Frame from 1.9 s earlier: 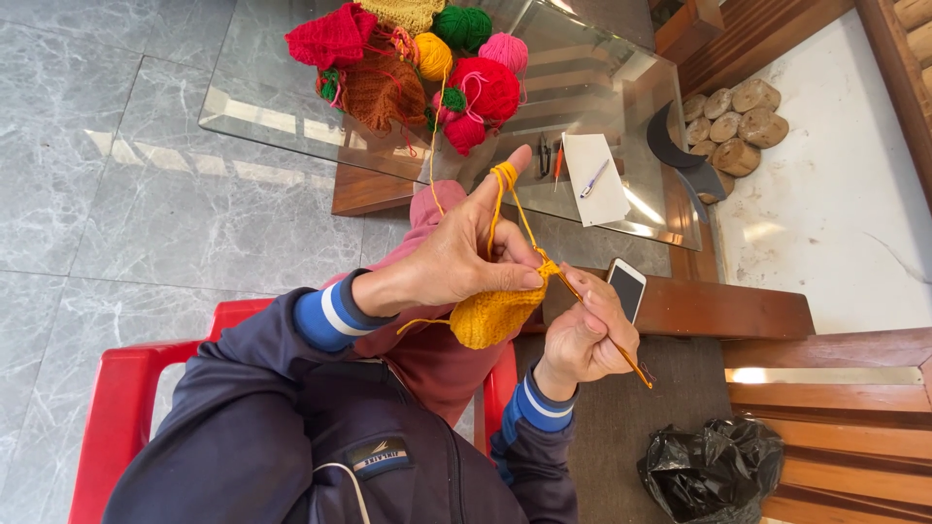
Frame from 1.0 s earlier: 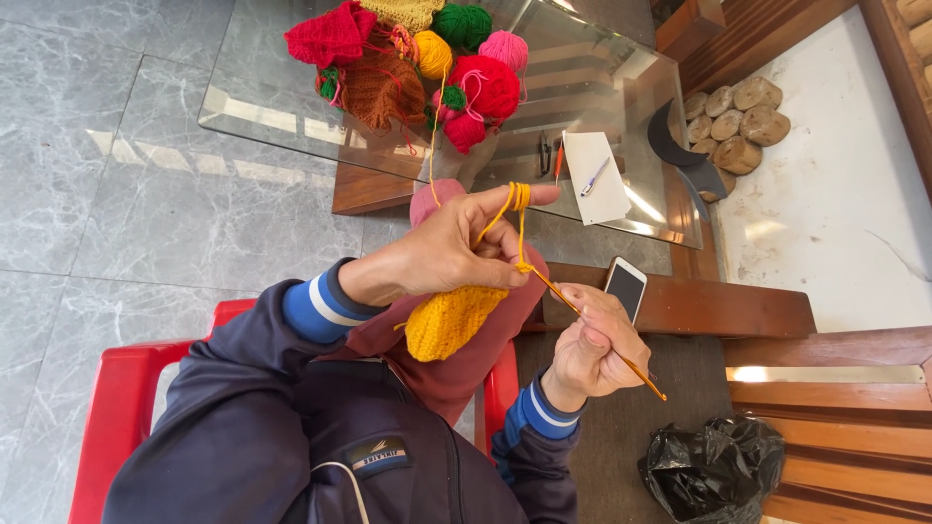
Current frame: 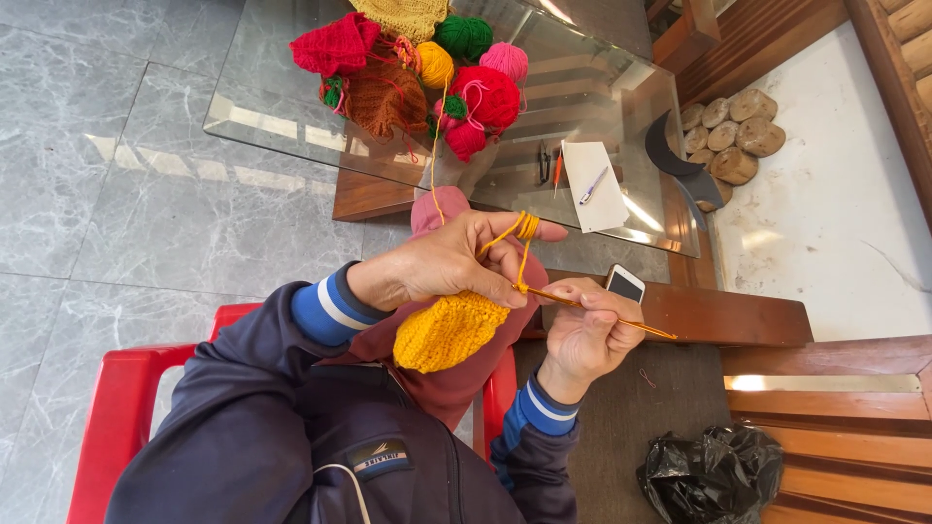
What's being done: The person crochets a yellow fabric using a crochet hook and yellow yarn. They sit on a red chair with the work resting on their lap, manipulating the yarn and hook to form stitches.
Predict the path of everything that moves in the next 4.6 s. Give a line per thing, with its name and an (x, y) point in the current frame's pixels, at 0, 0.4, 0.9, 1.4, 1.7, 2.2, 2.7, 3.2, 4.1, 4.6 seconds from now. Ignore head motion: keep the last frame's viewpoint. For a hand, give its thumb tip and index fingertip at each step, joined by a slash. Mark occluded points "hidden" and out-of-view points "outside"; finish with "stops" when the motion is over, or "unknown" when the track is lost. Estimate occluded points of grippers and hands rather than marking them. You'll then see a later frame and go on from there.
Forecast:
yellow crocheted fabric: (450, 330) (445, 336) (435, 339) (459, 343) (501, 305) (500, 311) (470, 302) (484, 270) (485, 307) (467, 303)
golden crochet hook: (599, 311) (595, 304) (595, 317) (595, 309) (586, 282) (579, 319) (597, 286) (608, 295) (550, 296) (602, 325)
left hand: (520, 306)/(562, 234) (516, 314)/(566, 246) (507, 320)/(566, 266) (527, 320)/(570, 237) (544, 309)/(557, 198) (548, 299)/(560, 207) (531, 291)/(558, 223) (517, 284)/(557, 230) (531, 278)/(537, 199) (521, 275)/(549, 227)
right hand: (616, 317)/(591, 304) (623, 310)/(595, 300) (620, 330)/(593, 317) (615, 319)/(587, 306) (605, 288)/(582, 277) (580, 327)/(578, 303) (621, 289)/(598, 283) (628, 297)/(603, 288) (547, 306)/(548, 285) (621, 338)/(601, 323)

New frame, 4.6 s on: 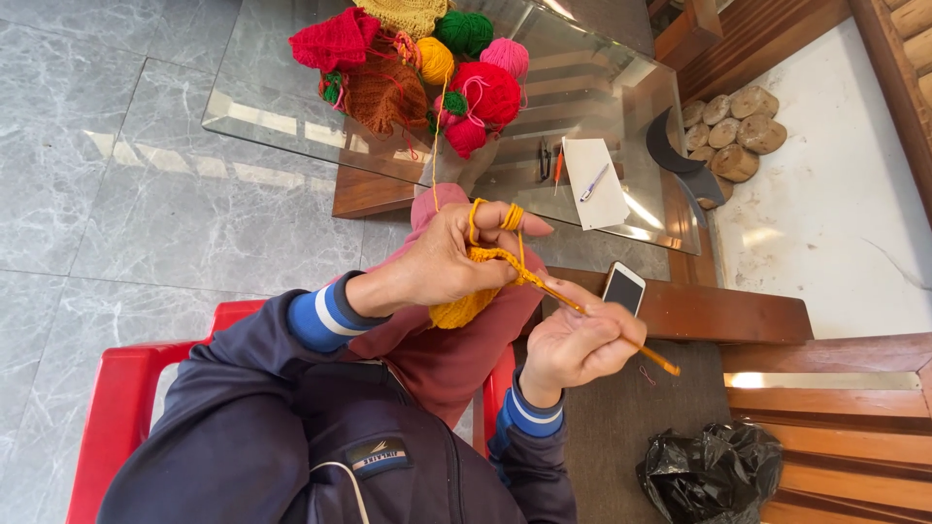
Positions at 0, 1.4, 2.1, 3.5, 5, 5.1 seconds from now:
yellow crocheted fabric: (466, 303) (504, 322) (477, 324) (483, 318) (513, 308) (509, 318)
golden crochet hook: (601, 325) (593, 322) (618, 340) (601, 333) (592, 331) (595, 327)
left hand: (520, 274)/(549, 226) (559, 306)/(535, 170) (542, 303)/(544, 179) (541, 286)/(552, 192) (545, 293)/(563, 211) (547, 299)/(563, 214)
right hand: (620, 338)/(600, 323) (602, 316)/(581, 308) (632, 351)/(607, 331) (610, 337)/(589, 311) (599, 342)/(592, 318) (607, 343)/(595, 317)

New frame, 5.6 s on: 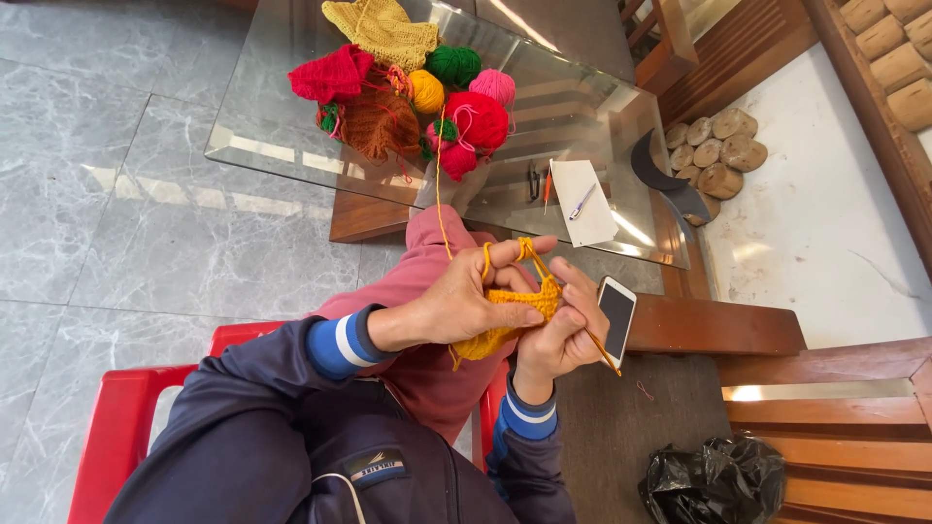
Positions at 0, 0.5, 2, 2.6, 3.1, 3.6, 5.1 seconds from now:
yellow crocheted fabric: (502, 323) (493, 313) (483, 279) (483, 310) (481, 325) (480, 287) (488, 324)
golden crochet hook: (574, 310) (586, 306) (582, 322) (549, 325) (585, 328) (610, 332) (562, 308)
left hand: (540, 320)/(554, 243) (530, 297)/(542, 230) (494, 285)/(522, 273) (523, 278)/(527, 239) (517, 307)/(524, 208) (513, 290)/(543, 200) (534, 305)/(540, 207)
right hand: (581, 317)/(567, 298) (594, 308)/(572, 297) (584, 313)/(569, 305) (544, 314)/(543, 297) (597, 336)/(573, 317) (624, 337)/(601, 324) (560, 318)/(549, 294)

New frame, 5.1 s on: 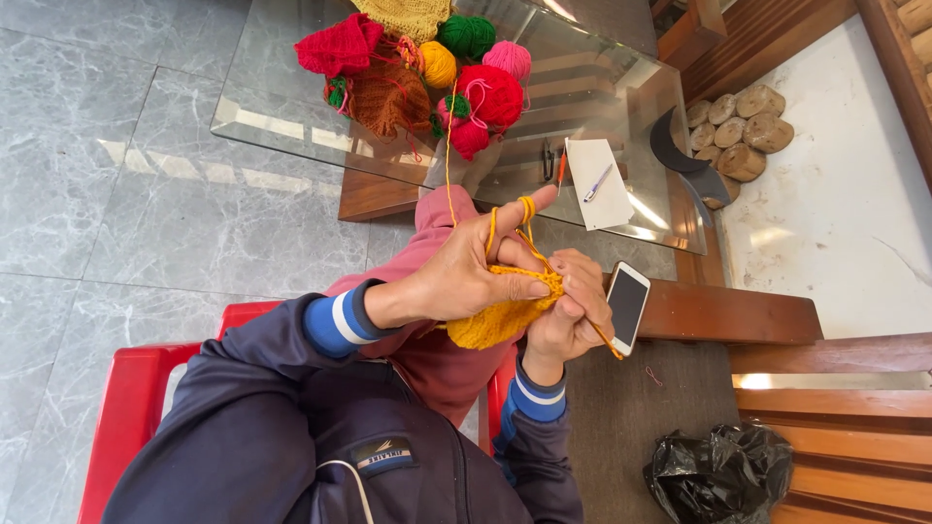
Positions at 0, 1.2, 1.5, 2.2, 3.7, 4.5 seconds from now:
yellow crocheted fabric: (499, 313) (497, 321) (526, 288) (538, 319) (478, 307) (467, 318)
golden crochet hook: (575, 298) (577, 292) (603, 301) (628, 317) (615, 326) (616, 331)
left hand: (547, 295)/(556, 193) (546, 304)/(567, 218) (528, 267)/(550, 225) (497, 237)/(555, 218) (529, 280)/(558, 176) (527, 295)/(565, 207)
right hand: (573, 309)/(563, 284) (591, 292)/(567, 285) (611, 300)/(587, 291) (656, 322)/(628, 311) (625, 334)/(603, 315) (627, 343)/(599, 321)

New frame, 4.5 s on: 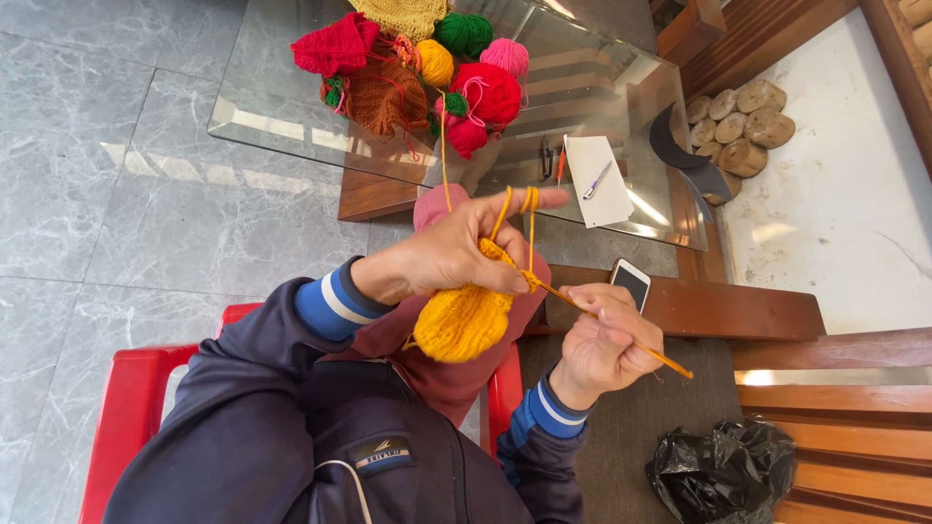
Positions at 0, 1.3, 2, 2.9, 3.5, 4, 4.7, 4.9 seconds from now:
yellow crocheted fabric: (465, 316) (494, 309) stops
golden crochet hook: (615, 327) (613, 288) (620, 293) (595, 279) (612, 284) (614, 287) (617, 294) (614, 296)
left hand: (524, 292)/(563, 203) (539, 274)/(548, 256) (533, 265)/(535, 254) (540, 282)/(548, 257) (535, 278)/(541, 259) (533, 274)/(539, 258) (535, 270)/(537, 258) (542, 273)/(541, 261)
right hand: (625, 339)/(598, 317) (639, 296)/(615, 286) (638, 293)/(614, 285) (634, 279)/(612, 276) (637, 284)/(614, 281) (637, 287)/(611, 282) (633, 292)/(608, 287) (626, 291)/(602, 287)

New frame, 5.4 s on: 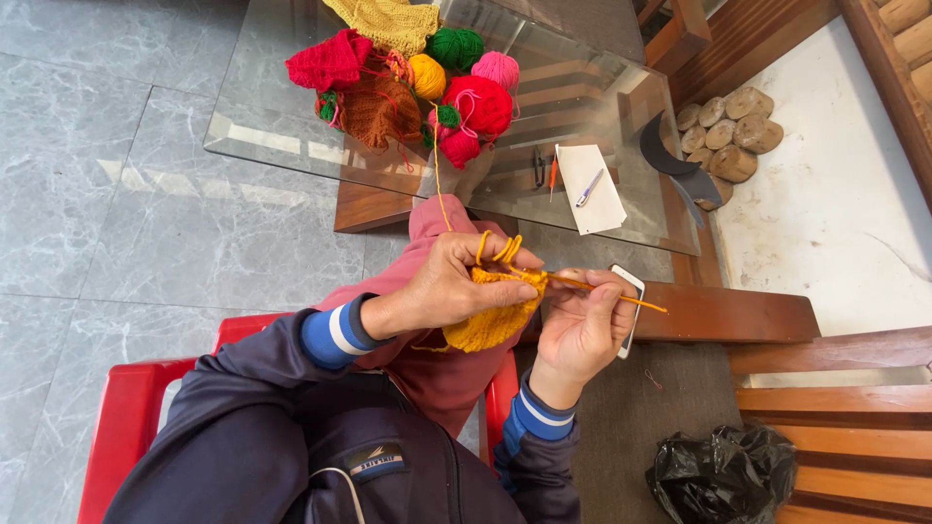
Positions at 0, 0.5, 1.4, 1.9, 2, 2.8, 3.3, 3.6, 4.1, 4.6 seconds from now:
yellow crocheted fabric: (492, 314) (491, 321) (518, 293) (512, 284) (511, 288) (499, 313) (497, 299) (491, 298) (491, 303) (496, 297)
golden crochet hook: (594, 288) (565, 298) (575, 295) (592, 301) (594, 301) (595, 293) (606, 289) (608, 292) (603, 286) (567, 271)
left hand: (535, 292)/(539, 260) (531, 276)/(530, 267) (510, 262)/(505, 266) (511, 253)/(516, 260) (513, 255)/(516, 260) (527, 286)/(524, 259) (518, 273)/(513, 271) (512, 271)/(509, 269) (514, 275)/(506, 272) (532, 297)/(533, 252)
right hand: (617, 289)/(594, 282) (552, 288)/(549, 276) (568, 277)/(566, 271) (598, 302)/(583, 287) (600, 303)/(585, 289) (603, 294)/(588, 283) (612, 289)/(593, 283) (612, 289)/(591, 283) (603, 281)/(584, 276) (595, 274)/(578, 262)

